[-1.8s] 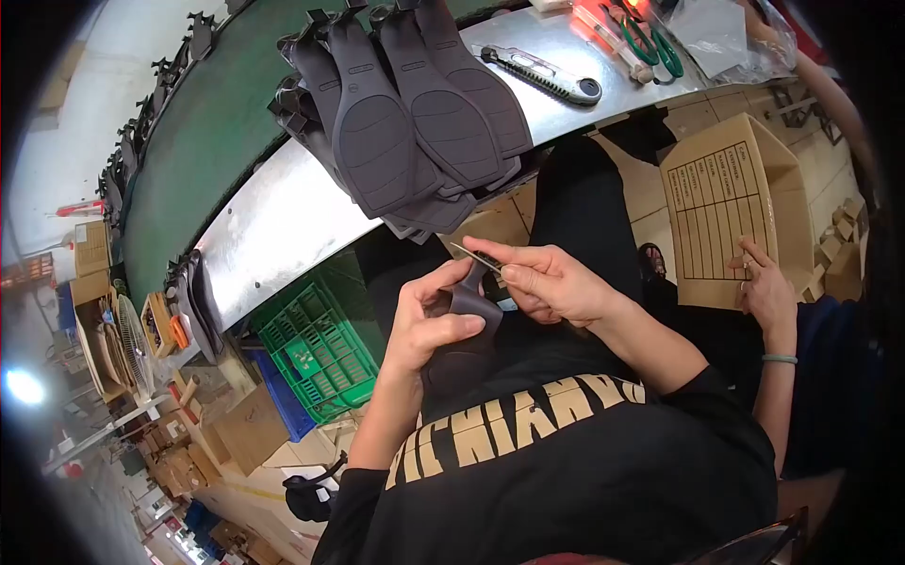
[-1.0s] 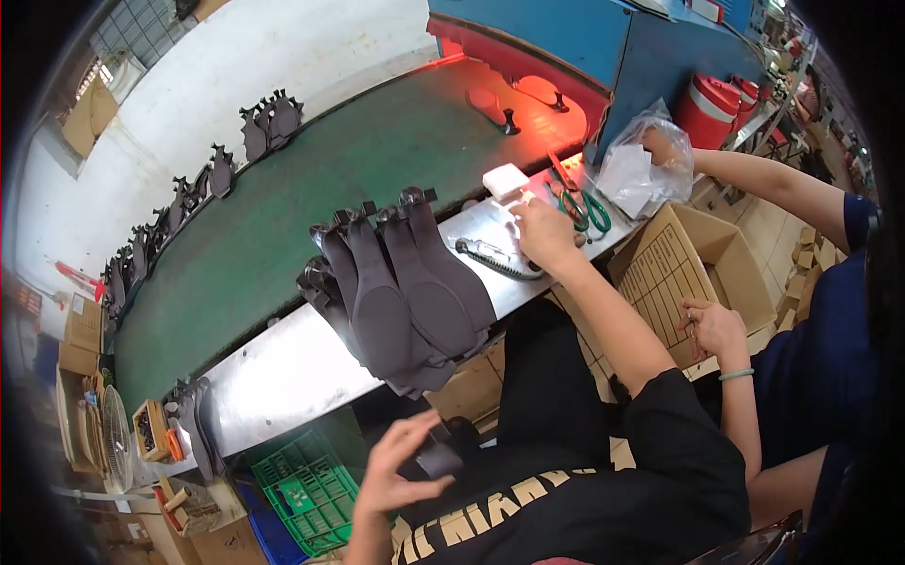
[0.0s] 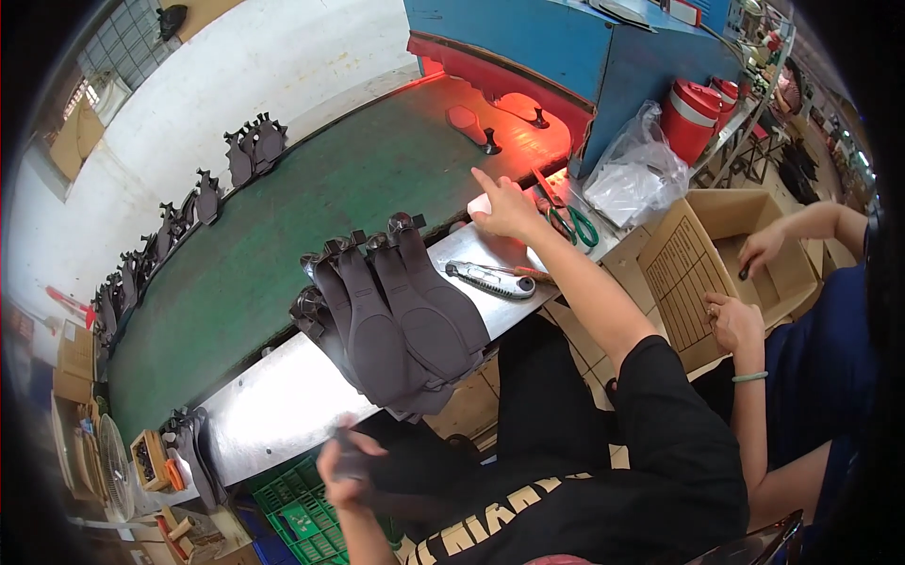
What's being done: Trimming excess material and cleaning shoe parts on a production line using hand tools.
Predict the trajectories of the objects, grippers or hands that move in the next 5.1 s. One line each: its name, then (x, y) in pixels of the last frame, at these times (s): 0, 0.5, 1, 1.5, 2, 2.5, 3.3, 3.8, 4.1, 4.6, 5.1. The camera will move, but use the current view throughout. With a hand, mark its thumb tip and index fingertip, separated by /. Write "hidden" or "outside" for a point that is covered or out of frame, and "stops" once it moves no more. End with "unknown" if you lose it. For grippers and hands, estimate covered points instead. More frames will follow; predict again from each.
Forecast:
dark gray heeled shoe sole: (389, 483) (345, 427) (341, 410) (353, 417) (363, 454) (375, 529) (380, 505) (459, 492) (444, 499) (415, 480) (422, 490)
silver and black utility knife: (491, 280) (491, 280) (491, 280) (491, 280) (491, 280) (491, 280) (491, 280) (491, 280) (468, 278) (522, 328) (462, 467)
dark gray heeled shoe sole: (470, 129) (470, 129) (512, 114) (444, 124) (167, 301) (300, 409) (321, 423) stops
dark gray heeled shoe sole: (519, 109) (519, 109) (519, 109) (448, 139) (169, 361) (314, 402) (356, 404) stops
left hand: (349, 485)/(345, 418) (298, 394)/(275, 363) (307, 382)/(284, 359) (326, 386)/(299, 363) (355, 416)/(335, 378) (358, 504)/(360, 457) (362, 476)/(348, 435) (468, 510)/(467, 464) (458, 516)/(449, 469) (443, 484)/(406, 459) (453, 492)/(432, 480)
right hand: (478, 220)/(477, 171) (476, 152)/(499, 119) (542, 124)/(549, 120) (460, 126)/(472, 121) (232, 250)/(222, 232) (298, 326)/(290, 347) (363, 335)/(332, 323) (524, 254)/(523, 250) (479, 286)/(476, 266) (522, 335)/(500, 276) (467, 476)/(429, 448)

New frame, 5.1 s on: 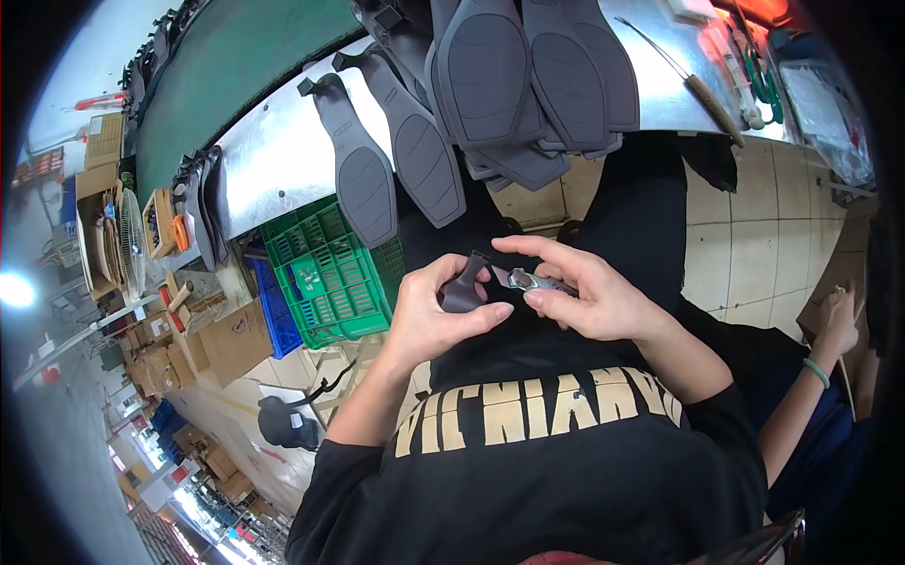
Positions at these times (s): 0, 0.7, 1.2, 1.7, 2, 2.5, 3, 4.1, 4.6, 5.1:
dark gray heeled shoe sole: (464, 291) (484, 312) (483, 312) (480, 311) (476, 315) (470, 318) (467, 324) (466, 328) (471, 325) (479, 323)
silver and black utility knife: (534, 282) (530, 294) (532, 294) (533, 298) (529, 301) (525, 304) (522, 307) (529, 323) (543, 317) (575, 273)
left hand: (505, 312)/(480, 280) (522, 332)/(495, 298) (520, 331)/(494, 299) (516, 334)/(493, 297) (511, 338)/(489, 305) (510, 342)/(489, 310) (504, 348)/(490, 316) (502, 343)/(491, 327) (508, 346)/(496, 331) (515, 346)/(500, 333)
right hand: (535, 299)/(501, 236) (526, 310)/(504, 274) (523, 305)/(501, 267) (525, 307)/(503, 270) (522, 309)/(499, 276) (521, 314)/(493, 281) (519, 320)/(489, 285) (518, 323)/(488, 301) (524, 326)/(495, 304) (570, 279)/(549, 235)

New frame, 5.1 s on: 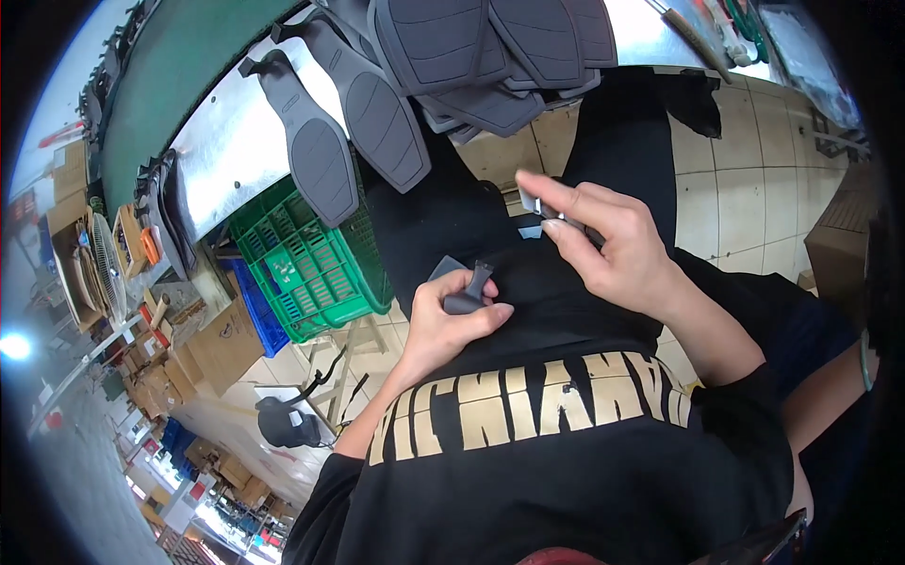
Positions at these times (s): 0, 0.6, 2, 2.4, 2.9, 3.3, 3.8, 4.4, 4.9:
dark gray heeled shoe sole: (464, 290) (441, 264) (425, 258) (431, 264) (428, 264) (430, 262) (434, 260) (427, 274) (457, 298)
silver and black utility knife: (566, 222) (530, 206) (501, 253) (507, 257) (502, 263) (501, 254) (506, 250) (487, 287) (690, 102)
left hand: (506, 311)/(488, 298) (420, 244)/(429, 175) (401, 205)/(403, 161) (409, 214)/(412, 170) (408, 213)/(411, 171) (403, 215)/(415, 179) (405, 209)/(414, 168) (404, 226)/(420, 191) (429, 275)/(457, 212)
right hand: (560, 229)/(531, 181) (496, 251)/(496, 232) (471, 291)/(481, 272) (475, 296)/(485, 277) (471, 300)/(483, 279) (472, 297)/(483, 277) (475, 289)/(488, 271) (615, 435)/(577, 375) (635, 112)/(640, 55)

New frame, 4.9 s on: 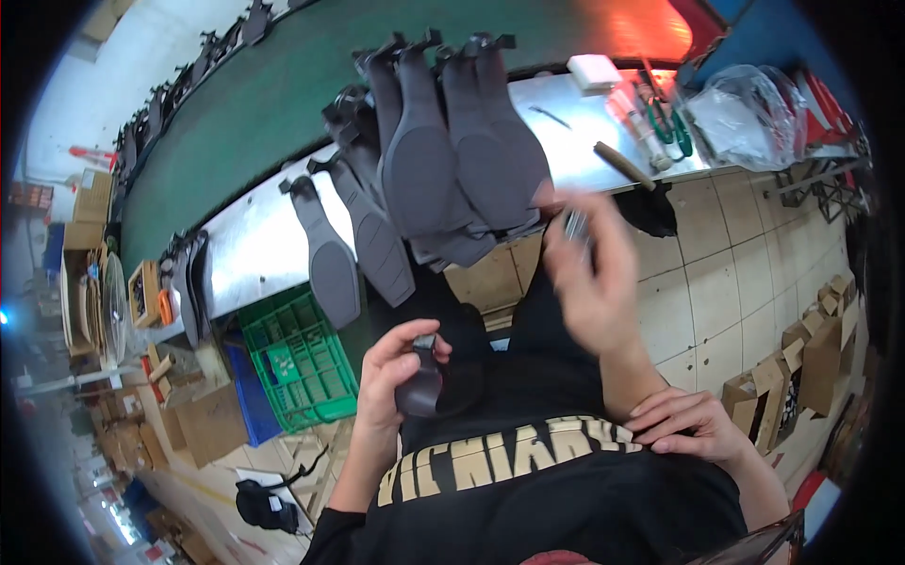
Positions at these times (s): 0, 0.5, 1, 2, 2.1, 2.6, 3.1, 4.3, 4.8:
dark gray heeled shoe sole: (430, 384) (444, 381) (436, 377) (457, 343) (457, 340) (465, 334) (460, 324) (458, 361) (455, 355)
thin metal file with wooden handle: (598, 147) (598, 147) (598, 147) (598, 147) (598, 147) (598, 147) (598, 147) (598, 144) (529, 300)
silver and black utility knife: (574, 232) (547, 132) (565, 141) stops
left hand: (410, 364)/(432, 324) (456, 407)/(461, 355) (435, 377)/(446, 340) (467, 359)/(464, 325) (470, 356)/(466, 325) (484, 350)/(468, 307) (484, 343)/(464, 299) (473, 390)/(472, 325) (453, 353)/(473, 312)
right hand: (535, 248)/(542, 207) (528, 90)/(540, 86) (593, 117)/(606, 123) (452, 315)/(426, 302) (452, 314)/(427, 298) (458, 309)/(434, 294) (451, 308)/(428, 284) (602, 150)/(592, 135) (543, 306)/(513, 267)

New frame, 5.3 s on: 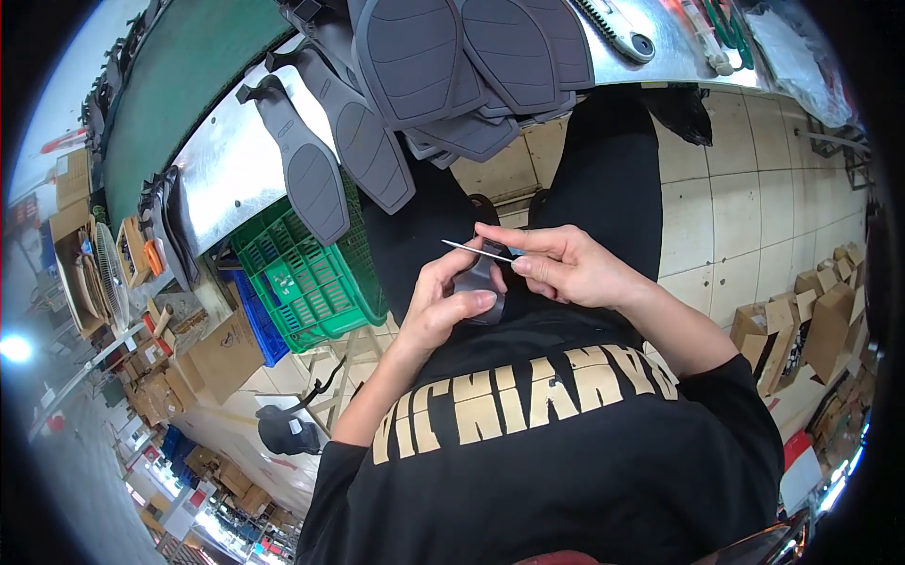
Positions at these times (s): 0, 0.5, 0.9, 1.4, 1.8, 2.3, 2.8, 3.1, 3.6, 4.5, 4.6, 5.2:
dark gray heeled shoe sole: (479, 285) (482, 290) (484, 292) (483, 296) (482, 298) (484, 304) (461, 259) (462, 266) (462, 267) (463, 274) stops
thin metal file with wooden handle: (506, 260) (513, 260) (515, 258) (508, 269) (516, 270) (513, 275) (504, 233) (512, 231) (510, 238) (507, 247) (506, 246) (497, 256)
left hand: (486, 299)/(498, 274) (490, 305)/(499, 283) (501, 318)/(507, 284) (489, 305)/(504, 263) (492, 309)/(499, 288) (495, 315)/(496, 292) (436, 209)/(442, 163) (441, 208)/(454, 177) (448, 212)/(457, 175) (453, 220)/(461, 183) (452, 219)/(460, 182) (448, 232)/(457, 195)
right hand: (517, 266)/(481, 227) (522, 267)/(489, 233) (525, 258)/(495, 235) (522, 277)/(482, 233) (525, 278)/(485, 238) (519, 278)/(483, 246) (492, 284)/(511, 283) (490, 286)/(500, 282) (488, 293)/(506, 290) (489, 299)/(509, 295) (488, 298)/(508, 294) (483, 304)/(503, 300)

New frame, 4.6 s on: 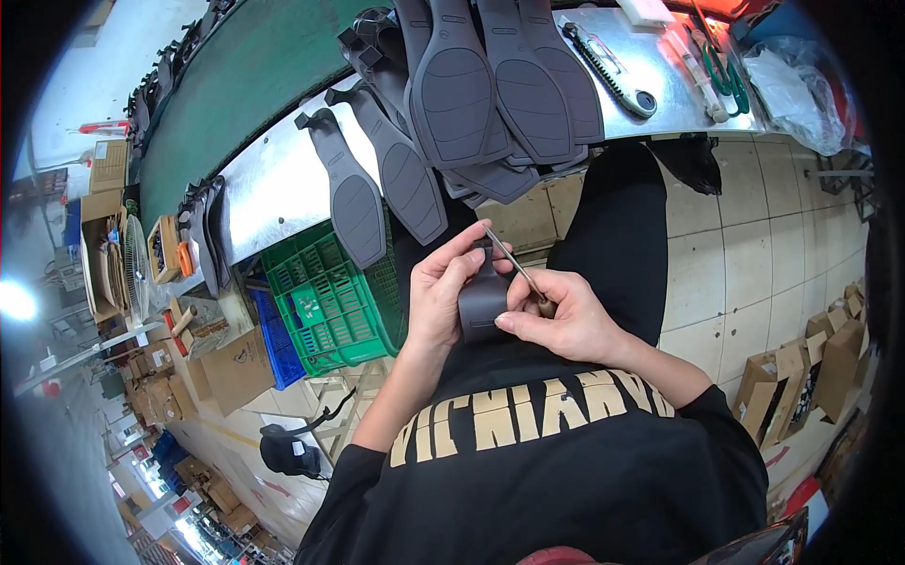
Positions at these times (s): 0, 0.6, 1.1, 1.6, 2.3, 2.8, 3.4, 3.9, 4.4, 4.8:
dark gray heeled shoe sole: (482, 301) (478, 302) (501, 288) (514, 294) (517, 293) (520, 290) (518, 290) (521, 294) stops
thin metal file with wooden handle: (522, 274) (514, 283) (552, 258) (548, 262) (548, 261) (552, 260) (551, 261) (553, 262) stops
left hand: (478, 253)/(486, 223) (473, 264)/(483, 234) (521, 316)/(491, 233) (529, 322)/(507, 244) (532, 318)/(511, 244) (537, 306)/(507, 246) (534, 309)/(505, 244) (534, 311)/(510, 251) stops
right hand: (504, 322)/(521, 320) (499, 327)/(517, 325) (526, 256)/(513, 253) (517, 261)/(505, 255) (518, 259)/(508, 255) (515, 264)/(503, 256) (513, 260)/(501, 255) (514, 265)/(505, 261) stops

